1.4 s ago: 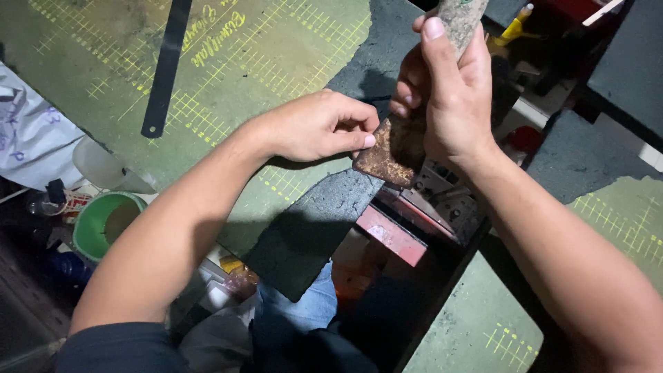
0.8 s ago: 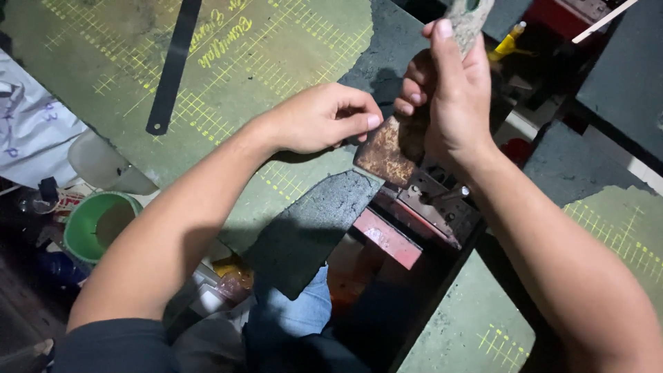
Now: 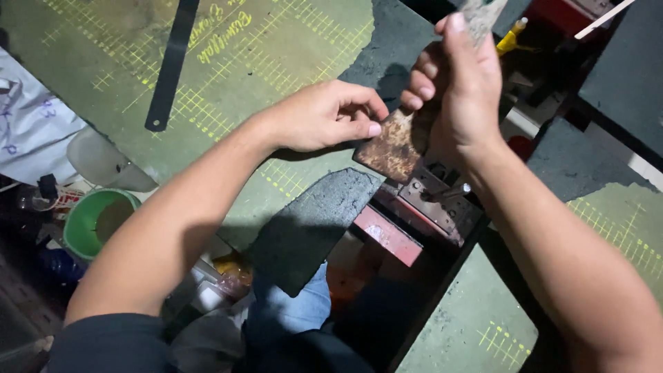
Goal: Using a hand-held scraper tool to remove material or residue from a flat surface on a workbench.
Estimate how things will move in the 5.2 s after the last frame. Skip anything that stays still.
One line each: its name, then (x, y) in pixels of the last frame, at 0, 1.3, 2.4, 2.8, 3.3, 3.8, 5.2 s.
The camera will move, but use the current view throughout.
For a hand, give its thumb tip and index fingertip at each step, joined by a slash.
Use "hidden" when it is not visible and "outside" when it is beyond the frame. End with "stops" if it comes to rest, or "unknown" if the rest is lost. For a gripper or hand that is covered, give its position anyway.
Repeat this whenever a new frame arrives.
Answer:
rusty metal scraper with worn handle: (427, 93) (422, 106) (482, 57) (454, 113) (443, 120) (439, 116) (435, 114)
left hand: (377, 134)/(384, 126) (376, 148)/(354, 144) (364, 228)/(384, 174) (363, 235)/(368, 201) stops
right hand: (451, 21)/(439, 35) (430, 42)/(443, 63) outside (469, 25)/(482, 64) (451, 44)/(466, 67) (462, 31)/(477, 66) (456, 36)/(471, 59)

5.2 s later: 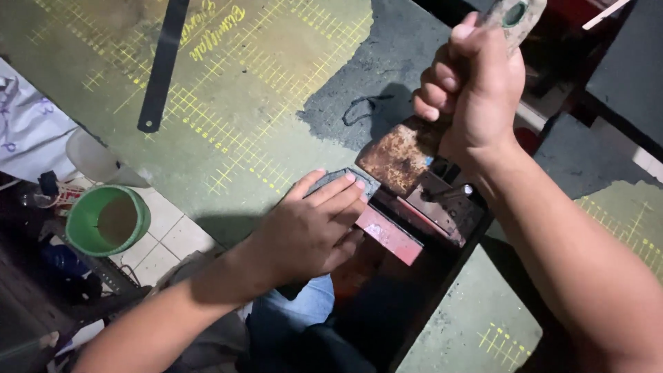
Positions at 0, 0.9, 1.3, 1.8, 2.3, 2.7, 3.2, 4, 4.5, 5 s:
rusty metal scraper with worn handle: (435, 116) (435, 122) (473, 100) (439, 120) (427, 119) (430, 119) (441, 123) (436, 122) (430, 118) (427, 119)
left hand: (363, 237)/(364, 208) (359, 238)/(365, 202) (365, 223)/(365, 165) (366, 224)/(355, 186) (355, 221)/(357, 183) (354, 219)/(358, 183) (356, 222)/(358, 173) (359, 219)/(353, 181) (356, 212)/(352, 182) (350, 214)/(352, 183)
right hand: (458, 34)/(473, 58) (455, 37)/(472, 68) outside/(531, 39) (478, 28)/(474, 69) (446, 36)/(461, 59) (462, 33)/(467, 50) (466, 30)/(476, 69) (447, 38)/(462, 58) (447, 32)/(459, 59) (452, 30)/(464, 67)

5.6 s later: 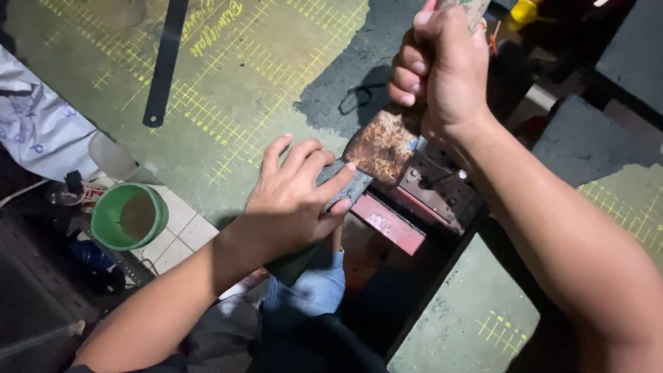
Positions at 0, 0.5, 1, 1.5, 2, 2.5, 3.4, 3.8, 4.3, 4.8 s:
rusty metal scraper with worn handle: (411, 108) (455, 91) (445, 117) (438, 111) (438, 112) (432, 113) (437, 92) (448, 104) (448, 114) (445, 116)
left hand: (343, 203)/(348, 169) (340, 189)/(357, 149) (368, 155)/(378, 136) (393, 142)/(379, 143) (391, 143)/(377, 143) (387, 142)/(374, 143) (385, 117)/(384, 121) (396, 135)/(389, 139) (393, 145)/(385, 147) (390, 147)/(382, 150)
right hand: (420, 20)/(434, 41) outside/(511, 31) (478, 32)/(489, 59) (464, 21)/(475, 52) (461, 27)/(472, 53) (455, 30)/(471, 59) (497, 65)/(442, 56) (416, 151)/(441, 169) (414, 155)/(467, 182) (410, 155)/(466, 178)

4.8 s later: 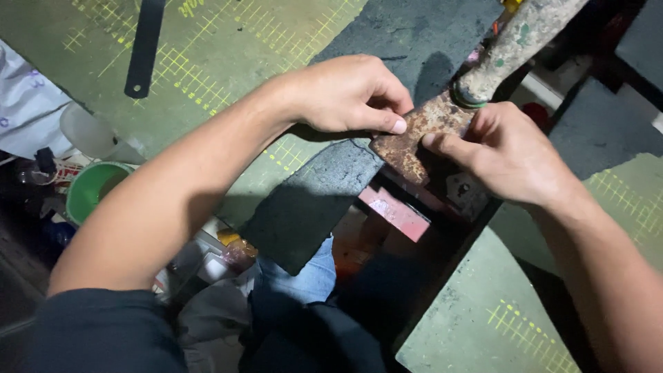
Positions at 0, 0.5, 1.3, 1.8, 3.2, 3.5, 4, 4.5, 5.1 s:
rusty metal scraper with worn handle: (466, 96) (463, 86) (433, 55) (425, 53) (409, 58) (425, 53) (437, 49) (447, 90) (487, 110)
left hand: (403, 130)/(393, 132) (401, 126)/(386, 128) (385, 108)/(368, 111) (377, 107)/(364, 112) (365, 114)/(339, 116) (372, 105)/(361, 111) (380, 110)/(367, 116) (387, 123)/(370, 142) (342, 164)/(350, 146)
right hand: (424, 139)/(485, 165) (421, 134)/(482, 161) (407, 109)/(411, 118) (401, 104)/(406, 111) (388, 113)/(393, 117) (399, 109)/(400, 114) (419, 117)/(416, 109) (479, 71)/(488, 27) (513, 120)/(501, 90)

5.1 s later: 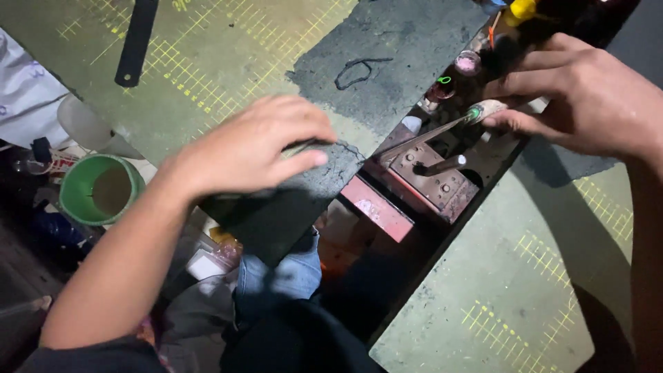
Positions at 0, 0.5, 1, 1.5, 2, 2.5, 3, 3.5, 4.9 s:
rusty metal scraper with worn handle: (472, 114) (462, 115) (469, 109) (464, 118) (448, 133) (440, 137) (515, 67) (469, 118) (500, 80)
left hand: (326, 160)/(336, 144) (308, 164)/(328, 152) (306, 161)/(328, 148) (305, 161)/(326, 150) (300, 159)/(326, 147) (304, 160)/(326, 148) (307, 154)/(325, 144) (378, 189)/(375, 156) (354, 141)/(343, 152)
right hand: (497, 125)/(487, 95) (479, 122)/(486, 97) (482, 123)/(487, 92) (478, 129)/(485, 102) (461, 148)/(463, 118) (466, 144)/(469, 112) (527, 87)/(531, 67) (489, 133)/(488, 98) (514, 108)/(512, 75)

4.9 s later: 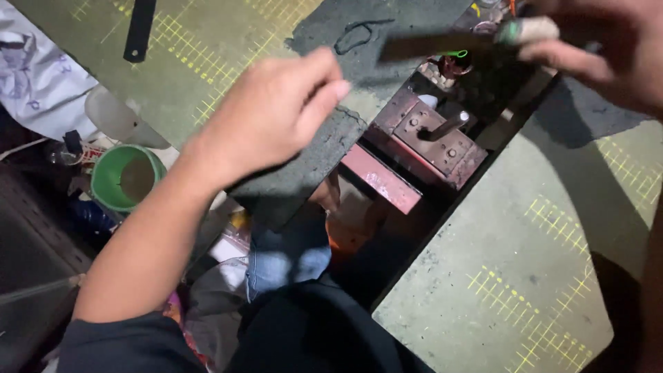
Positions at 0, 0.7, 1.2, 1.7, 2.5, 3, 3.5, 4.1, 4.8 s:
rusty metal scraper with worn handle: (506, 34) (426, 48) (425, 52) (443, 30) outside (381, 18) (379, 21) (374, 28) (360, 26)
left hand: (346, 101)/(336, 114) (343, 153)/(347, 180) (335, 126)/(336, 142) outside/(264, 50) (340, 50)/(339, 49) (346, 78)/(342, 86) (343, 81)/(333, 93) (337, 81)/(325, 91) (325, 88)/(296, 91)
right hand: (520, 63)/(518, 27) (445, 64)/(459, 30) (444, 70)/(456, 33) (470, 45)/(497, 10) unknown

